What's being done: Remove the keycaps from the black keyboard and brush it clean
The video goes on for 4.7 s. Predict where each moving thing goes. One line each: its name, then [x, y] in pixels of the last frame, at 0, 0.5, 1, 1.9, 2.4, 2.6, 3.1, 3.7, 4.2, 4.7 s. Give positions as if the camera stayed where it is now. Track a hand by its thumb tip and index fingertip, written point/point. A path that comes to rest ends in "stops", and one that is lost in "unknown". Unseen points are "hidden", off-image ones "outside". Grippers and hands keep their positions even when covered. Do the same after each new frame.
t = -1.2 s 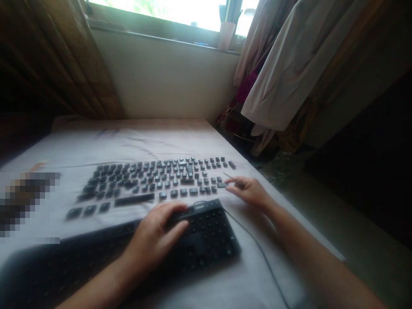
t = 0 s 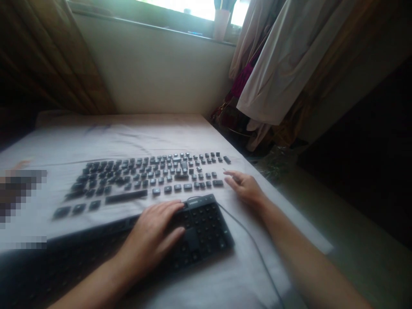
wire keycap puller: [236, 179] [241, 198] [240, 215] [233, 225] [239, 208] [227, 212] [218, 210] [205, 224] [234, 179] [234, 178]
small square black keycap: hidden hidden [225, 241] [221, 241] [217, 228] [200, 227] [190, 218] [190, 222] [226, 181] [227, 181]
left hand: [181, 228]/[183, 206] [183, 229]/[185, 208] [183, 229]/[185, 209] [189, 239]/[187, 209] [189, 238]/[189, 211] [197, 246]/[195, 219] [189, 232]/[192, 224] [191, 228]/[190, 221] [185, 219]/[184, 209] [184, 220]/[184, 212]
right hand: [224, 178]/[222, 176] [228, 198]/[228, 211] [228, 230]/[226, 231] [220, 235]/[221, 239] [223, 214]/[223, 222] [207, 222]/[207, 226] [203, 212]/[197, 214] [197, 226]/[189, 222] [229, 182]/[225, 179] [230, 183]/[225, 178]

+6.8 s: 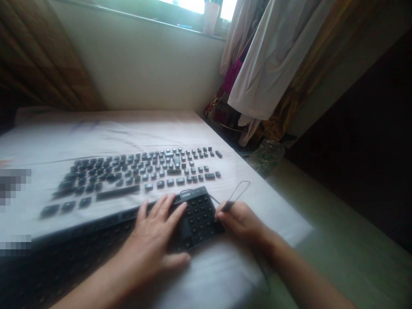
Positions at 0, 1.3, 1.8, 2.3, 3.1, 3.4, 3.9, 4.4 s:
wire keycap puller: [228, 206] [207, 217] [204, 213] [237, 173] [231, 173] [235, 176] [236, 178] [225, 163]
long black keycap: [218, 225] [192, 205] [185, 210] [225, 170] [223, 172] stops
left hand: [182, 255]/[186, 205] [182, 219]/[184, 209] [185, 216]/[185, 204] [181, 221]/[184, 205] [180, 221]/[184, 205] [180, 222]/[185, 208] [175, 227]/[182, 215] [122, 245]/[135, 229]
right hand: [218, 213]/[218, 221] [199, 204]/[189, 202] [185, 220]/[187, 216] [227, 173]/[228, 170] [227, 176]/[223, 174] [234, 177]/[226, 175] [231, 175]/[229, 172] [212, 164]/[212, 162]

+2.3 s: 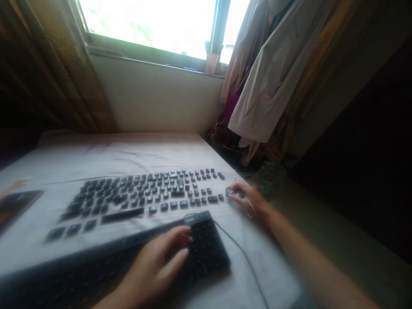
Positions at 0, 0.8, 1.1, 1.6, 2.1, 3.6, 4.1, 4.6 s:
wire keycap puller: [241, 195] [235, 195] [239, 198] [241, 201] [228, 185] outside outside hidden
yellow-handled brush: [14, 187] [14, 187] [14, 187] [14, 187] [14, 187] outside [7, 201] [102, 216]
left hand: [185, 249]/[188, 230] [185, 249]/[188, 231] [184, 250]/[189, 233] [179, 256]/[186, 242] [128, 274]/[140, 256] outside outside [39, 237]/[29, 257]
right hand: [231, 195]/[231, 192] [231, 199]/[227, 197] [239, 200]/[230, 197] [235, 198]/[233, 194] [216, 188]/[216, 185] unknown

